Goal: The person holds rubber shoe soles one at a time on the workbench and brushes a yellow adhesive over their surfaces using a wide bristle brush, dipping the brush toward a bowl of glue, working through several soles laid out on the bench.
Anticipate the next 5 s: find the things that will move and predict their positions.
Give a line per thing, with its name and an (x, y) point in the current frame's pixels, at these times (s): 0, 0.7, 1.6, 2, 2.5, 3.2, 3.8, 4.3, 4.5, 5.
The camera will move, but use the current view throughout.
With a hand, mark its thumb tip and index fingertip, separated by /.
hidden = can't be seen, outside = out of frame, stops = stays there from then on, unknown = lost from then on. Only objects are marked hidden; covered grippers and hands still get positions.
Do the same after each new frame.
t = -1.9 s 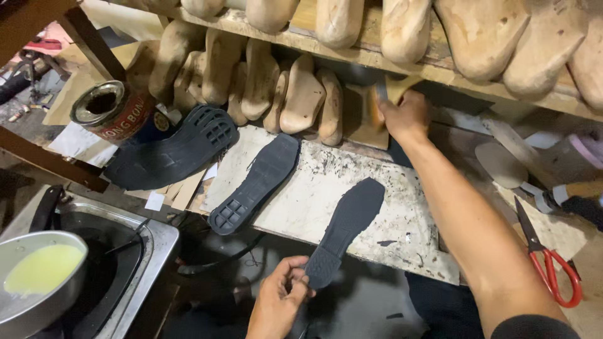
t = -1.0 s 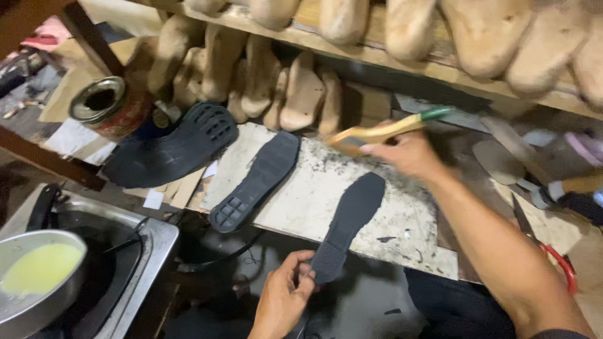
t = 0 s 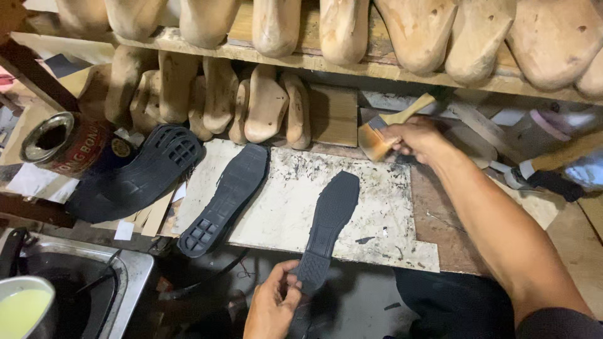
wide bristle brush with green-tipped handle: (391, 124) (393, 108) (405, 102) (381, 108) (417, 109) (391, 158) (381, 119) (350, 185) (358, 173) (322, 133)
black rubber shoe sole: (328, 226) (326, 226) (322, 219) (321, 223) (314, 224) (321, 227) (318, 237) (308, 245) stops
left hand: (294, 290)/(296, 266) (294, 286)/(296, 264) (291, 276)/(294, 256) (290, 279)/(290, 263) (283, 280)/(287, 261) (291, 286)/(294, 266) (283, 301)/(290, 277) (274, 308)/(281, 283) (276, 313)/(282, 285) (280, 311)/(286, 282)
right hand: (384, 130)/(386, 135) (395, 109)/(402, 108) (407, 103)/(422, 88) (390, 106)/(405, 90) (422, 111)/(434, 98) (394, 174)/(398, 167) (378, 123)/(388, 123) (356, 187)/(355, 173) (363, 181)/(360, 170) (310, 147)/(322, 150)

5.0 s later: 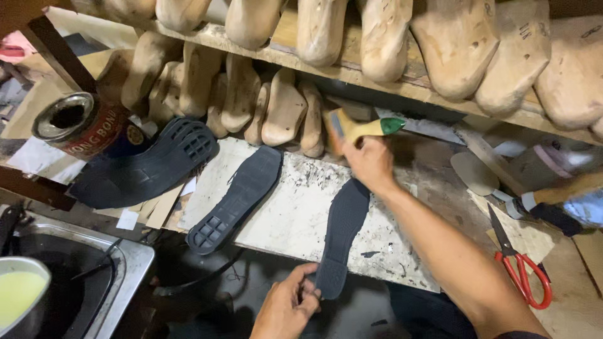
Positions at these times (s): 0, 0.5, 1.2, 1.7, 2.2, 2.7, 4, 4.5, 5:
wide bristle brush with green-tipped handle: (358, 130) (331, 179) (391, 166) (410, 190) (435, 205) (453, 209) (422, 222) (376, 196) (361, 231)
black rubber shoe sole: (342, 235) (352, 257) (348, 275) (353, 278) (331, 266) (349, 279) (337, 268) (336, 263) (327, 272)
left hand: (313, 296)/(317, 269) (325, 320)/(328, 291) outside/(316, 310) (308, 337)/(312, 308) (279, 310)/(282, 291) (316, 338)/(301, 304) (304, 317)/(307, 298) (298, 316)/(298, 289) (299, 322)/(298, 290)
right hand: (347, 141)/(355, 146) (332, 189)/(330, 177) (377, 181)/(383, 174) (388, 213)/(387, 210) (413, 225)/(417, 219) (433, 221)/(438, 213) (393, 232)/(395, 218) (380, 197)/(379, 191) (353, 249)/(358, 241)

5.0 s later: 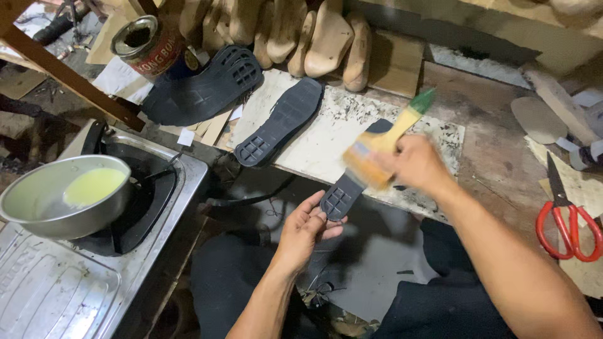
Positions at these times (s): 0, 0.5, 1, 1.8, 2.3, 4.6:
wide bristle brush with green-tipped handle: (386, 143) (420, 118) (416, 117) (407, 120) (406, 123) hidden
black rubber shoe sole: (351, 179) (319, 145) (293, 117) (277, 109) (290, 109) hidden
small stack of black rubber soles: (281, 122) (281, 122) (281, 122) (281, 122) (287, 118) (448, 177)
left hand: (322, 214)/(324, 193) (282, 174)/(285, 149) (276, 152)/(261, 127) (236, 105)/(225, 92) (284, 130)/(270, 119) (334, 142)/(332, 143)
right hand: (377, 158)/(382, 154) (415, 130)/(427, 129) (414, 131)/(423, 129) (401, 130)/(410, 115) (401, 132)/(409, 117) (432, 167)/(433, 136)

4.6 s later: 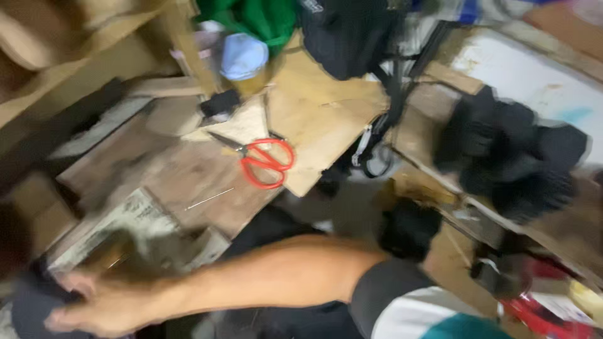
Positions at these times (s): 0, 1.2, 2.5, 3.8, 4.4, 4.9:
wide bristle brush with green-tipped handle: hidden (75, 284) (101, 250) (64, 221) (119, 291) (121, 278)
black rubber shoe sole: hidden hidden outside (101, 302) (93, 274) (90, 282)
small stack of black rubber soles: (42, 306) (117, 158) stops
left hand: (39, 329)/(57, 316) outside outside outside/(126, 329) outside/(129, 319) outside/(122, 321)
right hand: (37, 305)/(30, 266) (150, 172)/(140, 155) (100, 275)/(87, 262) (57, 262)/(65, 246) (109, 319)/(118, 307) (131, 320)/(124, 309)

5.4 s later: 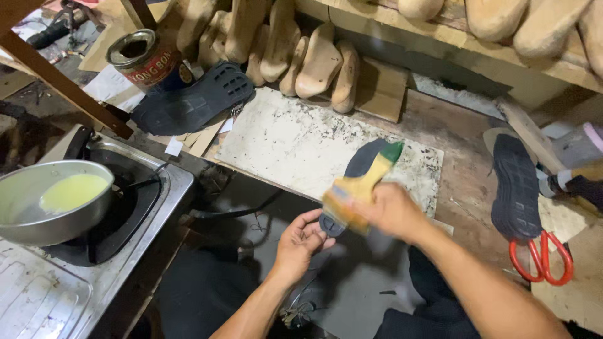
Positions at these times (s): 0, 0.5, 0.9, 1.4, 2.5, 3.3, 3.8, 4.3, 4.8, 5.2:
wide bristle brush with green-tipped handle: (361, 186) (345, 212) (356, 174) (358, 173) (337, 216) (443, 131) hidden hidden hidden (344, 215)
black rubber shoe sole: (356, 179) (356, 178) (348, 187) (349, 191) (356, 178) (359, 174) (351, 171) (346, 169) (351, 172) (358, 179)
left hand: (323, 233)/(322, 212) (313, 229)/(312, 209) (315, 228)/(312, 210) (312, 230)/(308, 211) (314, 220)/(310, 206) (331, 206)/(324, 188) (321, 183)/(309, 164) (338, 183)/(336, 171) (323, 204)/(325, 187) (314, 224)/(311, 200)
right hand: (357, 202)/(354, 192) (342, 227)/(341, 218) (369, 183)/(363, 175) (358, 177)/(364, 176) (341, 227)/(344, 218) (421, 144)/(435, 146) unknown

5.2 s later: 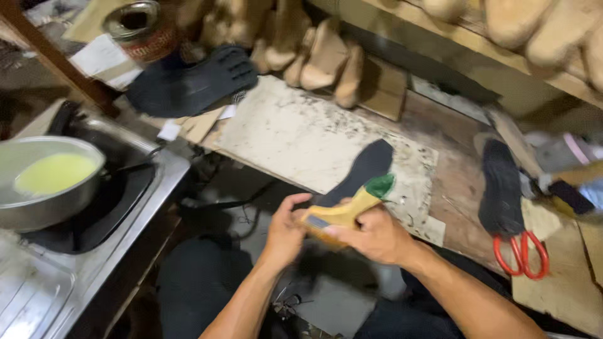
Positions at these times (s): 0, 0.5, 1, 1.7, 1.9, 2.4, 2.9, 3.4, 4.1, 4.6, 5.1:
wide bristle brush with green-tipped handle: (347, 212) (413, 147) (354, 195) (354, 187) (386, 162) (396, 178) (443, 142) (352, 180) (427, 137) (395, 211) (417, 171)
black rubber shoe sole: (358, 177) (353, 190) (374, 176) (351, 193) (346, 198) (370, 189) (337, 177) (337, 174) (322, 177) (305, 163) (293, 166)
left hand: (313, 220)/(311, 196) (317, 220)/(313, 199) (315, 223)/(311, 205) (308, 228)/(305, 212) (306, 228)/(303, 213) (339, 242)/(335, 210) (301, 212)/(303, 201) (297, 215)/(301, 202) (281, 212)/(284, 200) (266, 202)/(267, 193) (254, 206)/(254, 197)
right hand: (342, 223)/(342, 211) (393, 160)/(394, 155) (351, 207)/(353, 197) (351, 201)/(356, 195) (379, 176)/(380, 178) (390, 192)/(386, 179) (420, 146)/(425, 141) (339, 203)/(336, 198) (410, 146)/(417, 138) (396, 217)/(396, 206) (410, 183)/(410, 176)

